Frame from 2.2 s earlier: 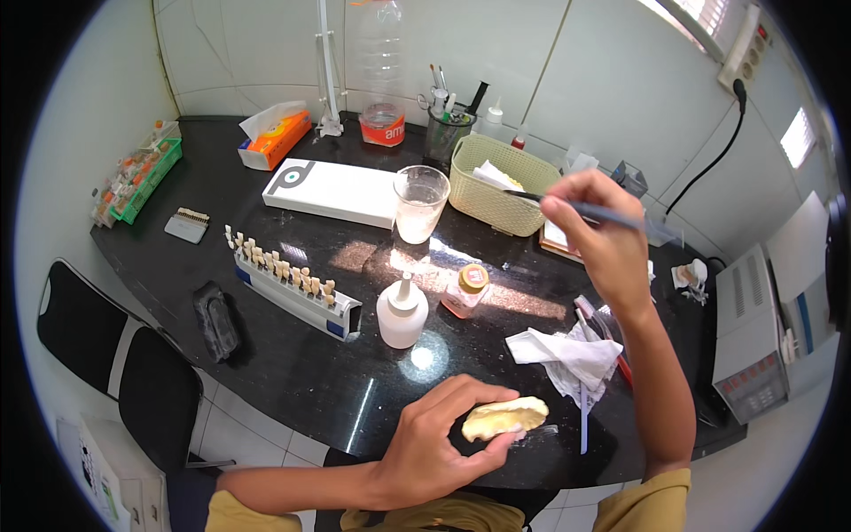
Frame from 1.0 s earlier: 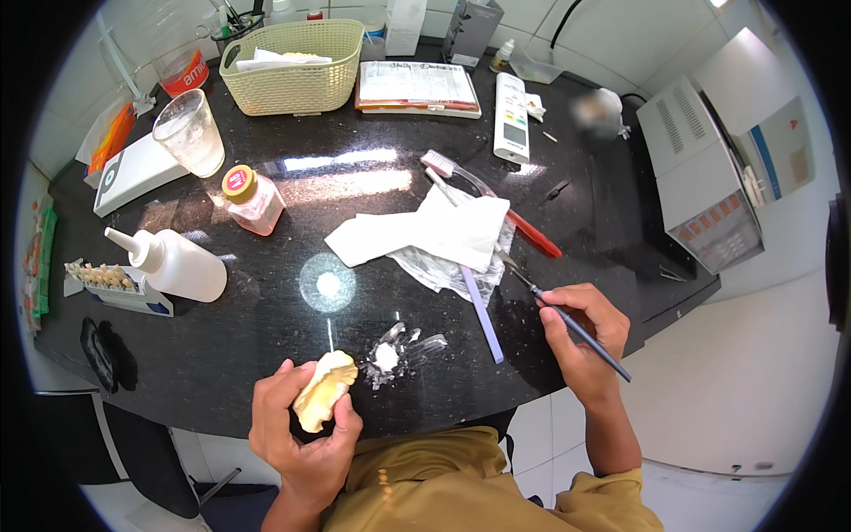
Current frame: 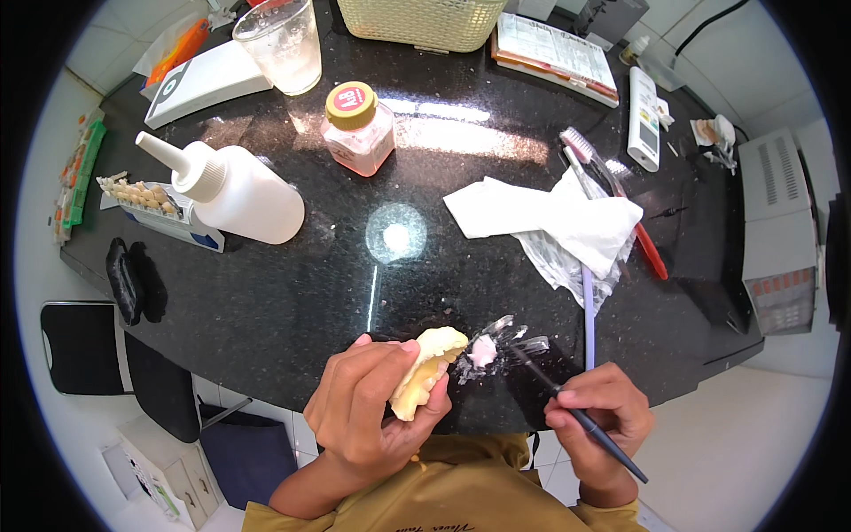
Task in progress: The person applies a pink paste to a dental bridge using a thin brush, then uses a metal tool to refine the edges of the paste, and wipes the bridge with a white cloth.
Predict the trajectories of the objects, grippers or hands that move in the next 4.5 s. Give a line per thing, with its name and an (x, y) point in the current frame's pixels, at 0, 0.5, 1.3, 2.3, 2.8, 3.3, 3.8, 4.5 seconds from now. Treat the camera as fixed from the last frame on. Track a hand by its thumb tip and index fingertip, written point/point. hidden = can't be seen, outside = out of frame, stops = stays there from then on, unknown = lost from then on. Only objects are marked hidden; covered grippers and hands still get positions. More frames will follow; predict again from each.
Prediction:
thin dark-handled brush: (582, 418) (574, 422) (573, 427) (541, 436) (535, 437) (536, 437) (532, 438) (545, 435)
right hand: (547, 413)/(563, 392) (527, 409)/(543, 396) (523, 412)/(539, 399) (507, 435)/(525, 416) (501, 434)/(518, 416) (503, 432)/(519, 416) (500, 435)/(513, 419) (510, 433)/(529, 413)

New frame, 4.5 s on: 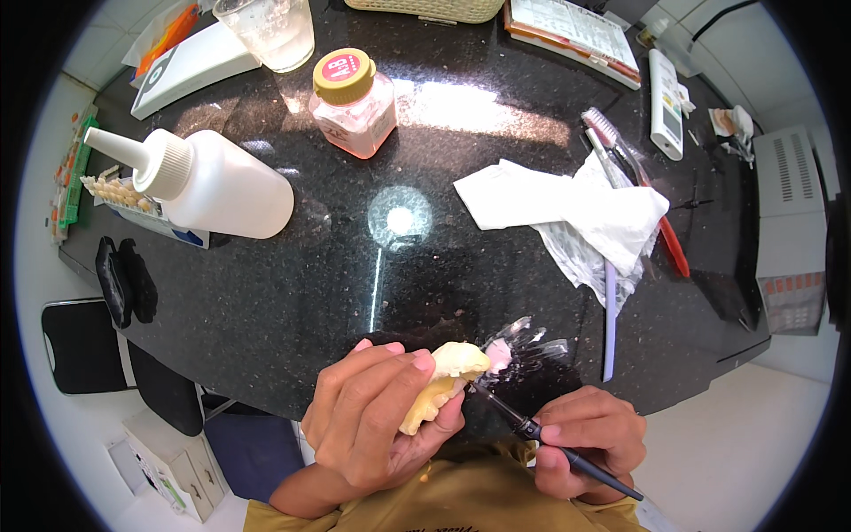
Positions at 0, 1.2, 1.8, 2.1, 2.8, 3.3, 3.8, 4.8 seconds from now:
yellow dental cast with bridge: (443, 382) (383, 377) (406, 370) (407, 379) (394, 399) (384, 401) (401, 377) (426, 383)
thin dark-handled brush: (560, 447) (657, 301) hidden hidden (654, 311) stops
white tissue cloth: (566, 203) (566, 203) (530, 197) (563, 215) (471, 356) (482, 339) (592, 170) (540, 174)
silver metal scalpel: (620, 192) (620, 192) (620, 192) (620, 192) (620, 192) (620, 192) (610, 278) (544, 468)
left hand: (448, 389)/(426, 359) (406, 396)/(361, 353) (413, 378)/(382, 350) (418, 389)/(381, 355) (431, 389)/(390, 351) (425, 391)/(384, 356) (422, 382)/(380, 351) (436, 389)/(399, 363)
right hand: (522, 444)/(545, 426) (665, 344)/(678, 314) (541, 204)/(557, 170) (551, 253)/(577, 221) (491, 419)/(447, 382) (475, 415)/(437, 387) (705, 83)/(694, 61) (494, 458)/(516, 448)

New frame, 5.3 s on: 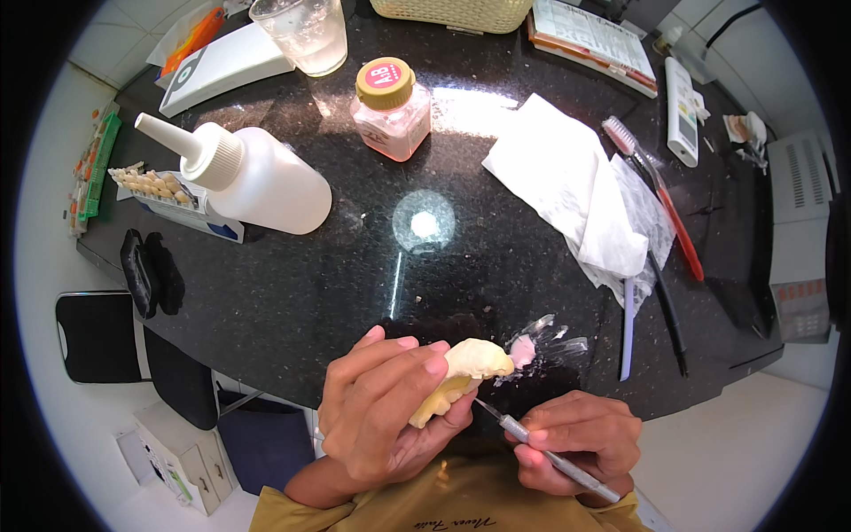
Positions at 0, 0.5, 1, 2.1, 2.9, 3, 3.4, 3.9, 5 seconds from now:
left hand: (466, 388)/(439, 357) (466, 386)/(445, 355) (470, 390)/(442, 354) (467, 391)/(443, 358) (481, 392)/(445, 355) (483, 394)/(446, 357) (481, 393)/(444, 357) (477, 394)/(447, 358) (470, 397)/(443, 368)
right hand: (502, 448)/(531, 433) (508, 442)/(530, 427) (501, 448)/(528, 431) (503, 444)/(531, 428) (506, 455)/(531, 447) (505, 454)/(523, 448) (507, 455)/(525, 441) (519, 457)/(545, 442) (518, 447)/(545, 427)

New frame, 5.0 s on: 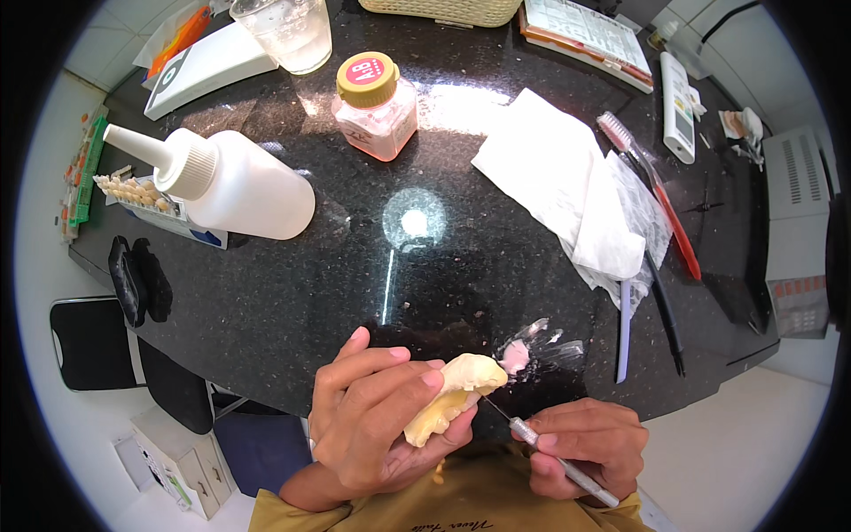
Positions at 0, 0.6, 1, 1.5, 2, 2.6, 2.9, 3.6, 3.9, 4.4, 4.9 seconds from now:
yellow dental cast with bridge: (453, 395) (455, 396) (455, 390) (443, 412) (469, 403) (495, 415) (483, 400) (485, 408) stops
silver metal scalpel: (556, 455) (551, 453) (571, 451) (586, 468) (610, 392) (719, 438) (572, 494) (566, 483) (562, 477) stops
left hand: (464, 403)/(435, 377) (467, 398)/(442, 378) (461, 395)/(446, 371) (460, 415)/(443, 383) (483, 420)/(457, 356) (483, 443)/(492, 352) (482, 440)/(448, 359) (491, 443)/(443, 382) stops
right hand: (514, 452)/(542, 433) (509, 450)/(535, 430) (535, 451)/(557, 432) (526, 467)/(560, 451) (520, 403)/(549, 373) (682, 480)/(663, 376) (529, 479)/(568, 471) (514, 464)/(554, 460) (515, 462)/(548, 459) stops

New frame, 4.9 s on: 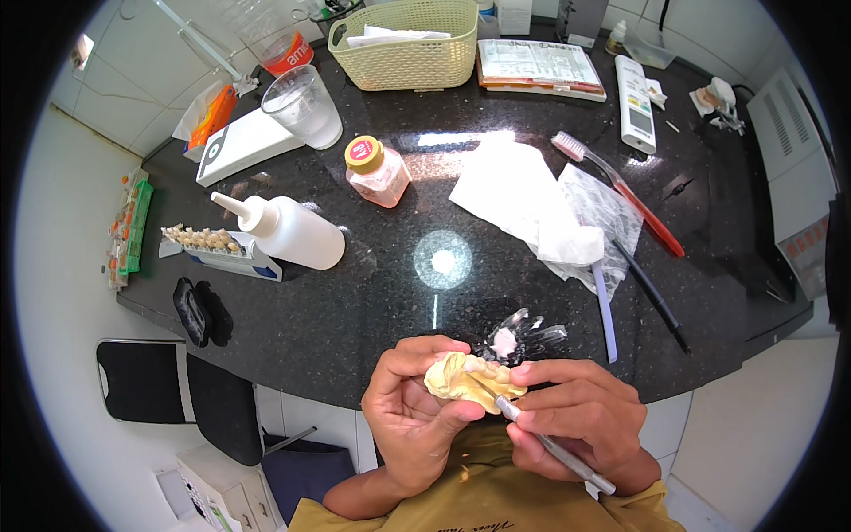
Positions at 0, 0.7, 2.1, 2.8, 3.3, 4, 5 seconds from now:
silver metal scalpel: (543, 438) (541, 436) (537, 441) (536, 442) (562, 436) (550, 429) (608, 368)
right hand: (502, 426)/(524, 414) (500, 429)/(522, 415) (496, 436)/(523, 420) (498, 436)/(524, 421) (519, 429)/(545, 416) (511, 429)/(534, 411) (528, 399)/(558, 365)

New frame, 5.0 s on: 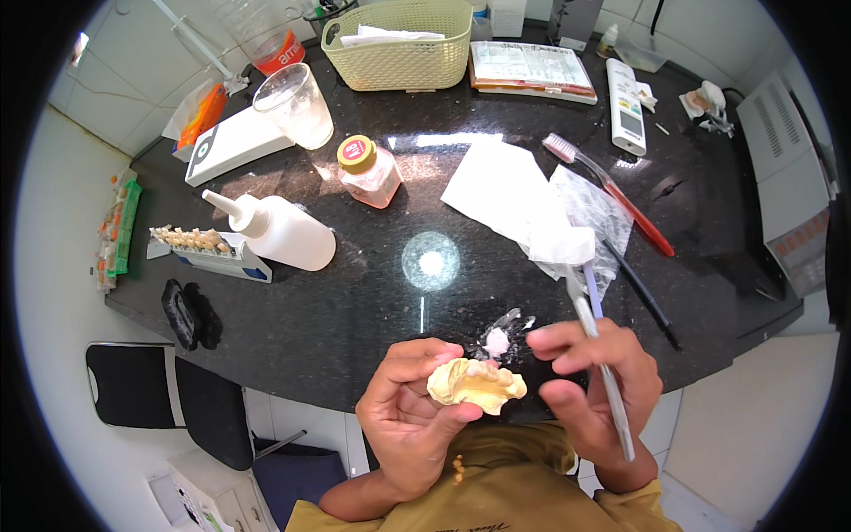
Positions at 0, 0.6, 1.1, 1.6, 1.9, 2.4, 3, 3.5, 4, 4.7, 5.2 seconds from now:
silver metal scalpel: (602, 366) (574, 358) (572, 360) (572, 361) (572, 361) (570, 364) (570, 365) (571, 422) (547, 439) (533, 437) (531, 437)
left hand: (480, 409)/(441, 362) (497, 399)/(472, 347) (494, 400)/(469, 347) (494, 399)/(470, 346) (494, 398)/(470, 346) (495, 397)/(467, 348) (494, 398)/(468, 350) (485, 399)/(443, 357) (484, 399)/(435, 359) (481, 400)/(434, 365) (481, 402)/(434, 366)
right hand: (523, 399)/(553, 364) (508, 380)/(529, 360) (507, 379)/(527, 365) (507, 378)/(531, 368) (507, 378)/(530, 365) (503, 377)/(529, 369) (503, 379)/(529, 370) (553, 436)/(562, 402) (505, 439)/(539, 422) (495, 432)/(521, 420) (500, 430)/(523, 420)

